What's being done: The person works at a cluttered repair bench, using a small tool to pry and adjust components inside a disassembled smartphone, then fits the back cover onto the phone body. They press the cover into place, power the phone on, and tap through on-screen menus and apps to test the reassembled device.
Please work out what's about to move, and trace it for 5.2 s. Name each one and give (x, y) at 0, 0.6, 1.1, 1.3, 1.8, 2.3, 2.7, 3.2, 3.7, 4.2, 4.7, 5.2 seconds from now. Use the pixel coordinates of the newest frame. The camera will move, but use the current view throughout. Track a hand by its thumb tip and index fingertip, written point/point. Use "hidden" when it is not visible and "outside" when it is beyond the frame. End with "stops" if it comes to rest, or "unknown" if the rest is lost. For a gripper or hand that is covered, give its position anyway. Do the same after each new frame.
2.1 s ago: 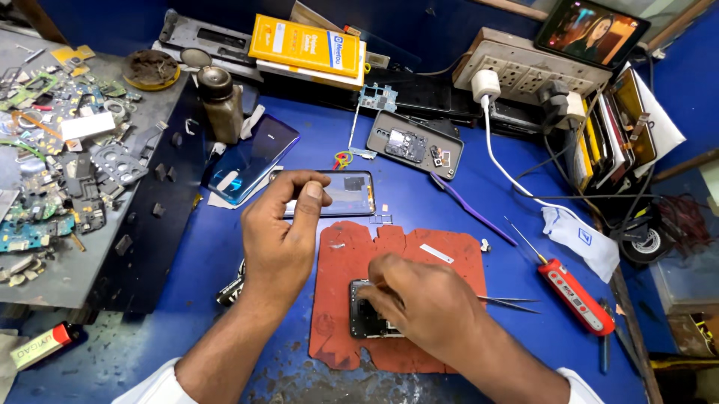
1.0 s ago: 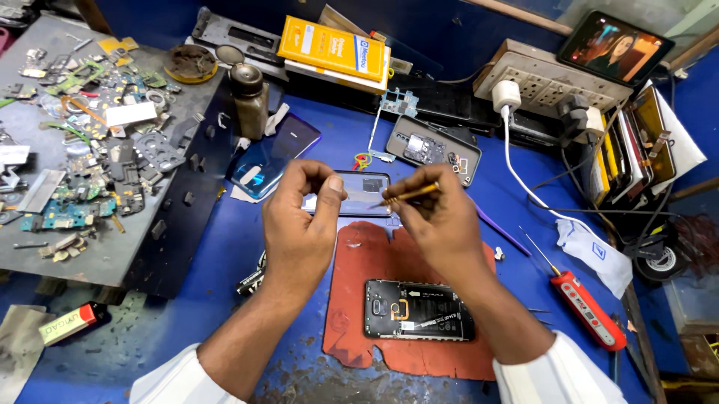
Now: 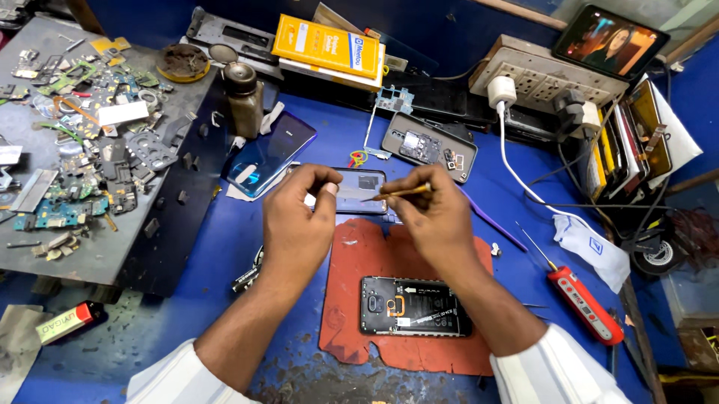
small gold precision screwdriver: (399, 193) (400, 191) (419, 224) (418, 224) (402, 224) (412, 225) (401, 268) (382, 280) hidden hidden hidden hidden
left hand: (330, 183)/(334, 178) (341, 191)/(341, 183) (364, 234)/(362, 229) (362, 236)/(355, 230) (358, 232)/(353, 224) (371, 241)/(367, 231) (327, 183)/(326, 194) (321, 183)/(311, 211) (319, 185)/(311, 210) (298, 169)/(298, 188) (300, 168)/(300, 184) (303, 169)/(303, 185)
right hand: (394, 199)/(407, 185) (397, 196)/(413, 179) (414, 231)/(437, 212) (413, 233)/(435, 213) (396, 230)/(415, 214) (405, 235)/(427, 210) (394, 281)/(408, 253) (371, 291)/(378, 270) (362, 297)/(364, 278) (356, 294)/(351, 276) (356, 289)/(349, 271) (357, 296)/(348, 275)

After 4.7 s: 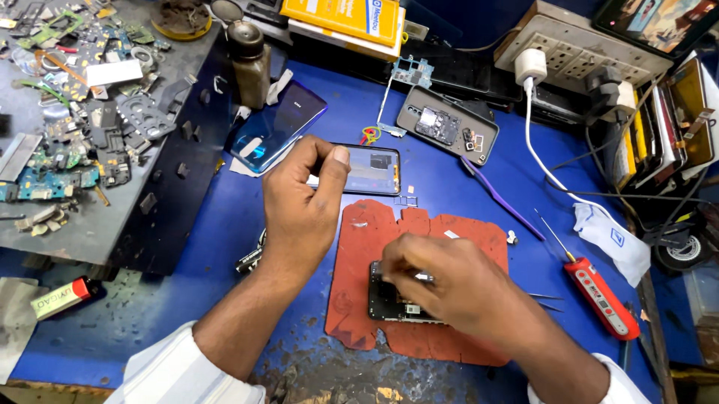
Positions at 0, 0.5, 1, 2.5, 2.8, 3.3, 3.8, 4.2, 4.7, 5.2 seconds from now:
black smartphone with exposed back: (419, 294) (419, 294) (419, 294) (435, 291) (439, 290) (442, 291) stops
small gold precision screwdriver: hidden hidden (456, 281) (471, 308) (494, 269) (502, 251) (501, 252) (500, 253) (502, 253) (467, 317)
left hand: (343, 150)/(340, 167) (345, 152)/(342, 169) (372, 173)/(371, 177) (384, 324)/(406, 288) (388, 326)/(410, 294) (382, 325)/(407, 294) (385, 321)/(410, 291) (392, 330)/(417, 297) (395, 333)/(415, 297) (395, 330)/(408, 303)
right hand: (393, 282)/(386, 263) (394, 289)/(385, 267) (462, 286)/(447, 273) (466, 305)/(452, 279) (493, 271)/(486, 254) (499, 260)/(495, 242) (497, 261)/(496, 242) (497, 262)/(495, 243) (497, 262)/(498, 244) (465, 316)/(447, 289)

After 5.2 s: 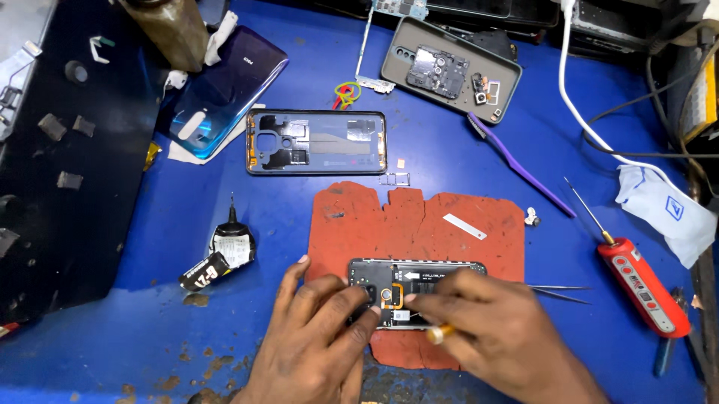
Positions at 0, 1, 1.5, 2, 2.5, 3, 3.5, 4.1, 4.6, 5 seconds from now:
black smartphone with exposed back: (417, 294) (413, 292) (407, 291) (407, 293) (410, 295) (412, 298) (417, 311) (417, 320) (444, 219) (414, 237)
small gold precision screwdriver: (440, 332) (410, 339) (413, 339) (426, 338) (455, 323) (501, 236) (527, 244) (543, 234) stops
left hand: (355, 344)/(370, 313) (355, 347)/(372, 309) (345, 344)/(370, 295) (341, 341)/(371, 300) (343, 337)/(371, 296) (344, 339)/(370, 284) (373, 346)/(372, 268) (406, 361)/(349, 270) (456, 203)/(457, 162) (422, 220)/(422, 189)
right hand: (440, 327)/(416, 298) (417, 331)/(393, 299) (409, 325)/(391, 302) (417, 329)/(396, 298) (460, 306)/(427, 278) (495, 251)/(500, 227) (513, 256)/(511, 233) (455, 325)/(417, 293) (447, 250)/(442, 208) (465, 248)/(449, 232)

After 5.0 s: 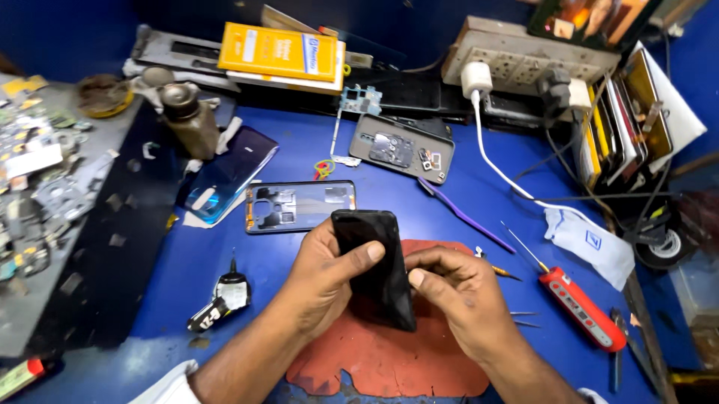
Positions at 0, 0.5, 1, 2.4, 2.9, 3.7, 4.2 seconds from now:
black smartphone with exposed back: (375, 267) (381, 279) (383, 281) (373, 253) (366, 252) (370, 257) (363, 251)
left hand: (375, 249)/(377, 229) (385, 263)/(384, 240) (391, 266)/(389, 244) (319, 204)/(384, 207) (318, 208)/(392, 226) (326, 210)/(393, 223) (315, 207)/(383, 218)
right hand: (417, 275)/(405, 264) (412, 288)/(413, 286) (415, 293)/(419, 293) (409, 263)/(383, 260) (408, 262)/(396, 251) (407, 279)/(413, 228) (399, 289)/(389, 256)

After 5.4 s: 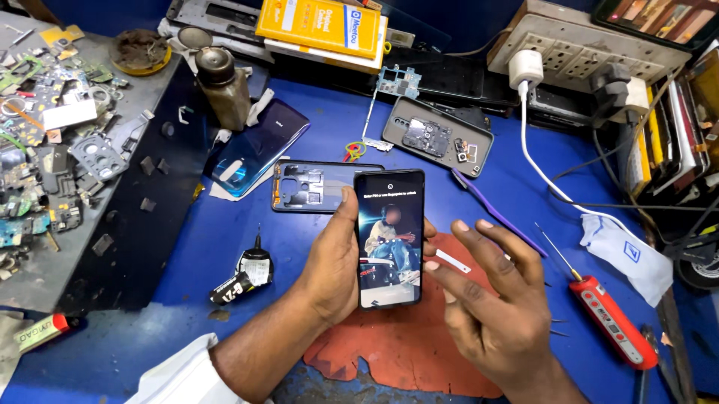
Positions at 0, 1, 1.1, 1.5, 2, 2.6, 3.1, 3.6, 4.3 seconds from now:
left hand: (342, 189)/(414, 211) (345, 189)/(418, 213) (345, 189)/(419, 213) (346, 188)/(418, 207) (347, 189)/(420, 210) (348, 188)/(421, 206) (347, 190)/(414, 202) (358, 194)/(423, 207) (348, 187)/(409, 197)
right hand: (454, 287)/(433, 263) (454, 287)/(432, 262) (454, 287)/(431, 263) (446, 288)/(422, 262) (445, 287)/(421, 261) (444, 287)/(420, 259) (429, 305)/(404, 278) (428, 282)/(418, 246) (417, 310)/(392, 285)

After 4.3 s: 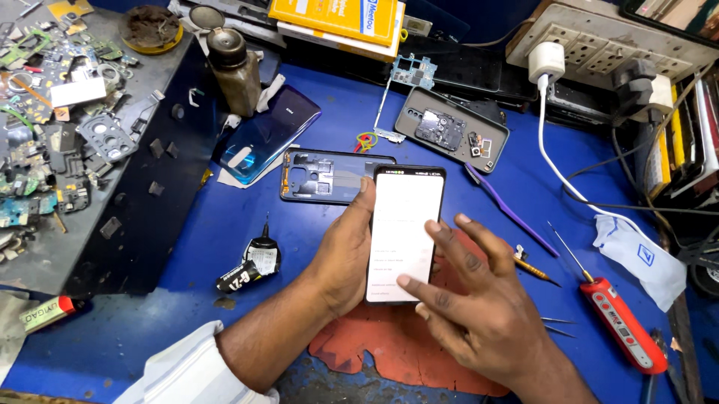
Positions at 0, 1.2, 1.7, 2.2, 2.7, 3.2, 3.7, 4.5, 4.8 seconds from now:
black smartphone with exposed back: (404, 235) (406, 235) (412, 243) (419, 249) (413, 244) stops
left hand: (360, 180)/(421, 193) (362, 181)/(419, 191) (371, 186)/(441, 204) (380, 194)/(436, 213) (373, 186)/(442, 208) stops
right hand: (426, 309)/(402, 283) (422, 309)/(405, 281) (428, 299)/(422, 260) (415, 298)/(440, 234) (430, 283)/(464, 219) (438, 280)/(469, 217) (439, 277)/(471, 213) (436, 280)/(464, 215) (434, 280)/(461, 217)

